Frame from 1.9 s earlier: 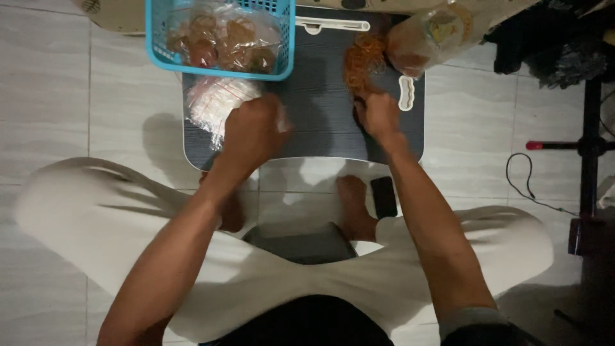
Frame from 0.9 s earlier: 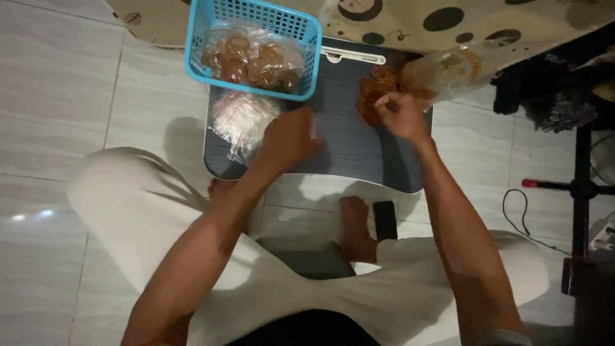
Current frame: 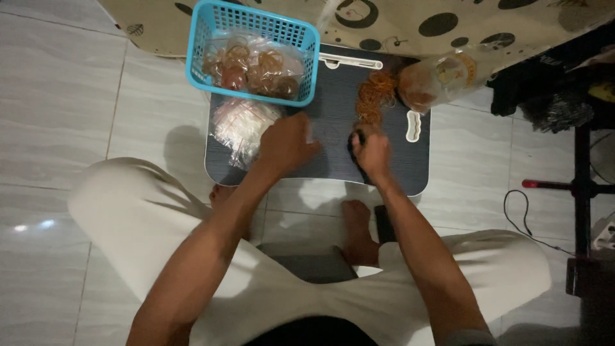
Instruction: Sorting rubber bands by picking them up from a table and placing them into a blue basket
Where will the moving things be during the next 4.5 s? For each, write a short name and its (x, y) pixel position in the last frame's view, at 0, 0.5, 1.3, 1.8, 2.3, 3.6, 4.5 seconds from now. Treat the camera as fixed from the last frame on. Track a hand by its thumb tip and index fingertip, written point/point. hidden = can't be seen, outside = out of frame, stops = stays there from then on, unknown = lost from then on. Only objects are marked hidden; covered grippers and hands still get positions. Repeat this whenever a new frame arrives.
left hand: (320, 138)/(307, 138) (316, 141)/(305, 141) (312, 146)/(299, 143) (310, 144)/(297, 144) stops
right hand: (356, 136)/(355, 130) (354, 142)/(353, 141) (332, 141)/(333, 143) (364, 129)/(365, 124) (373, 124)/(373, 121) (376, 113)/(377, 110) (364, 131)/(371, 118)

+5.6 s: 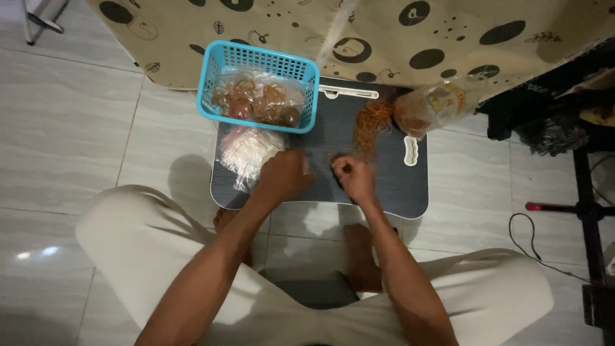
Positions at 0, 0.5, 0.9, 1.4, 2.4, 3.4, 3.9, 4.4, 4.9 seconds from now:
right hand: (334, 167)/(333, 166) (354, 175)/(347, 166) (435, 182)/(414, 179) (397, 119)/(399, 118) (395, 153)/(392, 158) (327, 176)/(327, 163) (366, 164)/(365, 166) (358, 159)/(357, 156) (324, 170)/(326, 168)

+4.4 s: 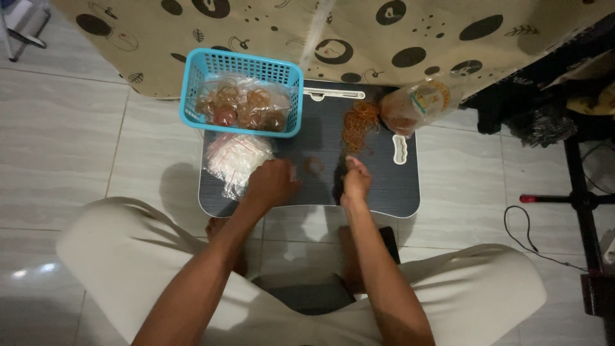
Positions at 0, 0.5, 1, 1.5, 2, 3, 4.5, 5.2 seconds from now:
right hand: (349, 161)/(348, 157) (314, 174)/(316, 171) (314, 175)/(318, 159) (367, 160)/(369, 155) (375, 161)/(374, 158) (314, 171)/(318, 163) (334, 157)/(333, 155) (343, 166)/(345, 163)

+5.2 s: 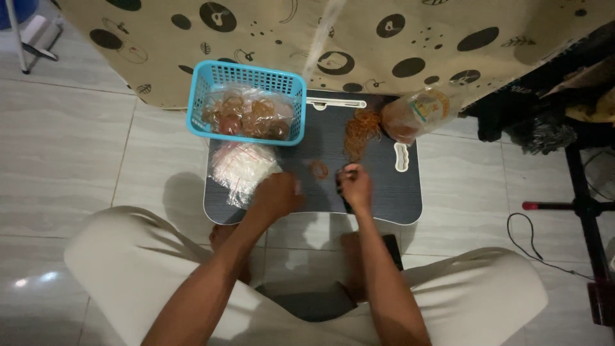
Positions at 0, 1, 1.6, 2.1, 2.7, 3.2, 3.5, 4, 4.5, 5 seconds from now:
small clear plastic bag: (298, 186) (298, 189) (300, 187) (296, 186) (297, 188) (298, 188) (298, 187) (302, 171) (301, 174) (303, 179)
left hand: (301, 195)/(292, 197) (302, 197)/(290, 199) (304, 196)/(292, 197) (299, 196)/(290, 195) (299, 196)/(290, 197) (302, 198)/(291, 199) (303, 195)/(291, 198) (309, 171)/(296, 169) (312, 171)/(310, 165) (308, 176)/(307, 174)
right hand: (345, 174)/(347, 171) (375, 165)/(373, 166) (357, 152)/(353, 152) (322, 176)/(320, 175) (365, 170)/(363, 165) (388, 146)/(386, 144) (327, 168)/(324, 167) (332, 163)/(328, 159) (325, 183)/(318, 186) (312, 175)/(306, 172)

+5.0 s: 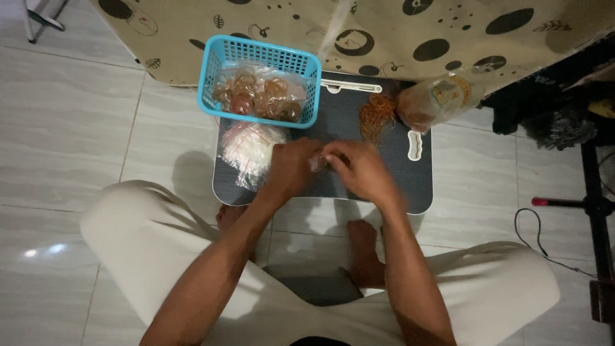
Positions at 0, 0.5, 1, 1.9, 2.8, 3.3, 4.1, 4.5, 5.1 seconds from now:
small clear plastic bag: (316, 161) (309, 157) (302, 153) (310, 153) hidden hidden (294, 155) (294, 153) (303, 158)
left hand: (321, 158)/(320, 156) (322, 180)/(326, 152) (313, 151)/(299, 151) (319, 151)/(305, 153) (325, 157)/(320, 156) (310, 160)/(305, 157) (310, 156)/(295, 150) (311, 156)/(296, 148) (318, 159)/(305, 156)
right hand: (327, 157)/(321, 154) (315, 196)/(313, 196) (342, 145)/(338, 132) (358, 143)/(357, 137) (317, 173)/(309, 175) (310, 183)/(298, 158) (338, 137)/(330, 130) (330, 164)/(327, 157) (344, 153)/(345, 150)

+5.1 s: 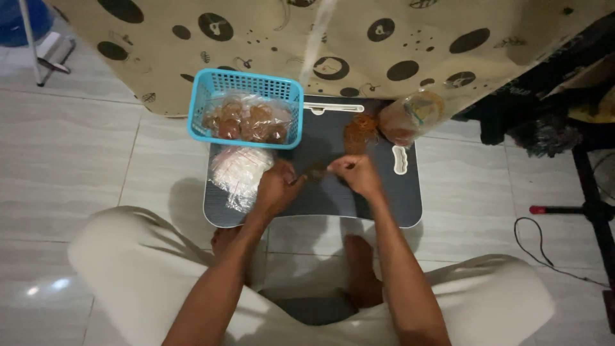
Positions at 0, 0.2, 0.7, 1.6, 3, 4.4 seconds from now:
small clear plastic bag: (290, 177) (293, 176) (307, 178) hidden (298, 180) (289, 179)
left hand: (304, 177)/(292, 175) (306, 176)/(294, 172) (318, 186)/(311, 180) (300, 202)/(304, 185) (312, 187)/(301, 182) (303, 178)/(290, 174)
right hand: (329, 170)/(330, 166) (333, 166)/(334, 161) (315, 168)/(310, 163) (302, 216)/(296, 208) (318, 174)/(316, 172) (322, 184)/(322, 174)

